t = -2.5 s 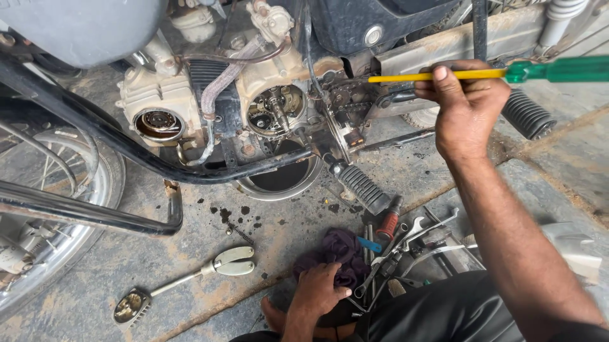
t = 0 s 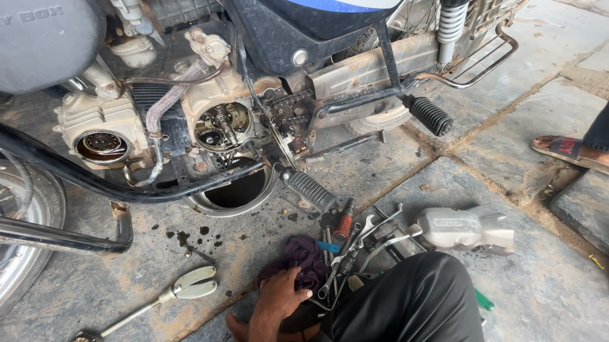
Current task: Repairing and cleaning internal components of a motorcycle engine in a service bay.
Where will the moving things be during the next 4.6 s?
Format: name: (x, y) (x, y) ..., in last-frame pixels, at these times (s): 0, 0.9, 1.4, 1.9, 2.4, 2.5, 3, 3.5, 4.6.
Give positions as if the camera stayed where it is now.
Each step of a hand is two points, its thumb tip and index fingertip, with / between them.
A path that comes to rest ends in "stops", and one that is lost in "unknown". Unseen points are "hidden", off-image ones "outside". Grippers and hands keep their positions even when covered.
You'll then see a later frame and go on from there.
left hand: (311, 293)/(296, 269) (309, 303)/(296, 281) (308, 304)/(295, 282) (308, 308)/(295, 285) (310, 310)/(297, 288) (311, 310)/(297, 289) (311, 310)/(297, 288) (311, 308)/(298, 286) (302, 296)/(288, 287)

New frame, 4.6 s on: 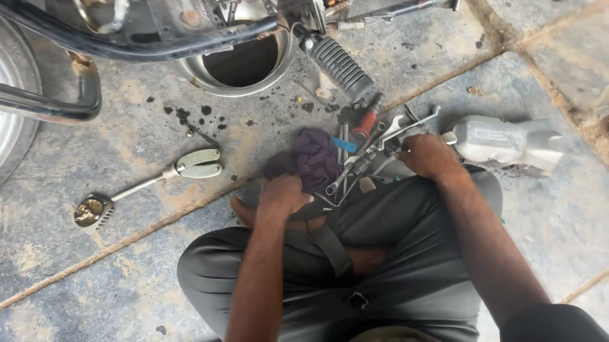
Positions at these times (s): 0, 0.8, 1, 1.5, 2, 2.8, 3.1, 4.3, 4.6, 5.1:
blue-handled cleaning brush: (344, 145) (344, 145) (339, 140) (365, 135) outside outside outside outside outside outside
left hand: (311, 199)/(297, 187) (314, 200)/(300, 195) (313, 197)/(299, 193) (300, 169)/(288, 156) (285, 140)/(272, 131) (285, 143)/(272, 133) (258, 110)/(222, 85) (186, 88)/(142, 47) stops
right hand: (399, 156)/(405, 149) (360, 149)/(366, 140) (349, 147)/(354, 141) (379, 143)/(386, 144) outside outside outside outside outside outside

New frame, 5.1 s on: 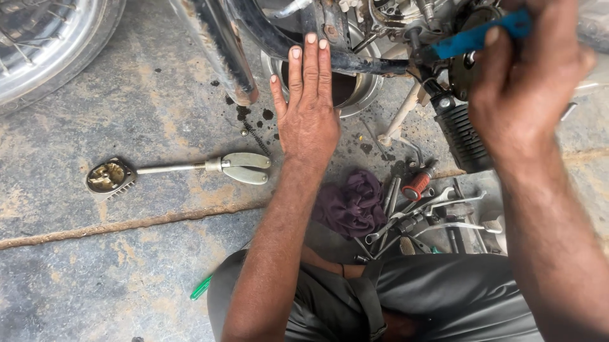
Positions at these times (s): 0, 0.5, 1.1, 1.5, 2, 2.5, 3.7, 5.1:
blue-handled cleaning brush: (468, 41) (469, 129) (469, 102) (443, 75) (431, 90) (474, 53) (448, 23) (439, 30)
right hand: (516, 41)/(513, 5) (487, 183)/(486, 172) (503, 115)/(507, 119) (473, 79)/(468, 81) (457, 100)/(447, 96) (508, 51)/(506, 51) (482, 9)/outside (473, 20)/(467, 14)

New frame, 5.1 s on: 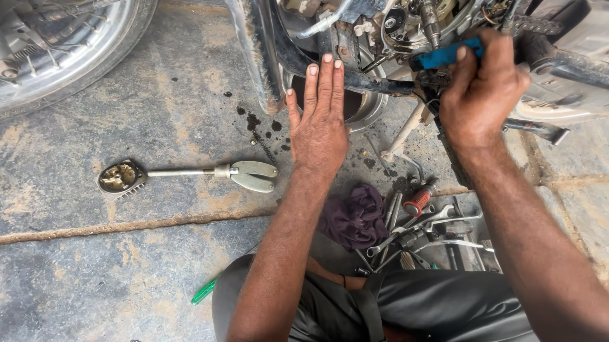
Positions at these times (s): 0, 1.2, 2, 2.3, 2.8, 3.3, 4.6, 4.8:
blue-handled cleaning brush: (445, 56) (447, 63) (455, 52) (439, 59) (449, 46) (450, 49) (467, 50) (462, 50)
right hand: (476, 48)/(470, 43) (479, 55)/(473, 54) (490, 44)/(485, 40) (479, 48)/(469, 41) (483, 40)/(478, 33) (479, 35)/(478, 35) (500, 35)/(496, 35) (495, 39)/(490, 46)

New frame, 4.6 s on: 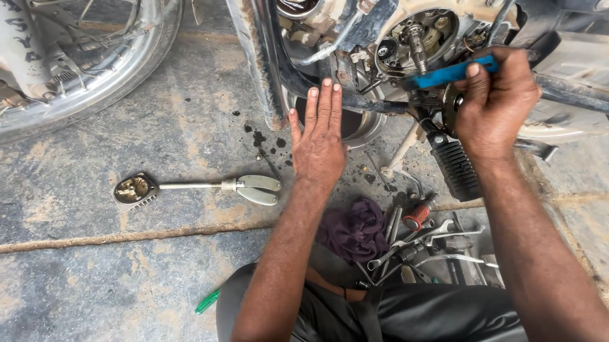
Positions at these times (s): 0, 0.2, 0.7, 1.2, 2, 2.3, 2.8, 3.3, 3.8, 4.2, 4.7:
blue-handled cleaning brush: (449, 73) (445, 73) (442, 83) (393, 120) (393, 131) (395, 212) (403, 247) (395, 262) (393, 261) (385, 259) (385, 253)
left hand: (336, 141)/(336, 89) (336, 141)/(336, 89) (334, 140)/(337, 89) (335, 140)/(336, 88) (331, 143)/(335, 90) (346, 151)/(338, 90) (355, 158)/(344, 98) (359, 155)/(350, 96) (360, 154)/(352, 94) (356, 150)/(348, 91) (351, 147)/(343, 89)
right hand: (477, 60)/(473, 61) (473, 63)/(469, 70) (468, 63)/(465, 73) (412, 132)/(414, 138) (418, 156)/(420, 163) (414, 213)/(418, 211) (408, 240)/(411, 239) (389, 265)/(387, 255) (387, 265)/(383, 259) (376, 260)/(371, 251) (371, 253)/(368, 250)

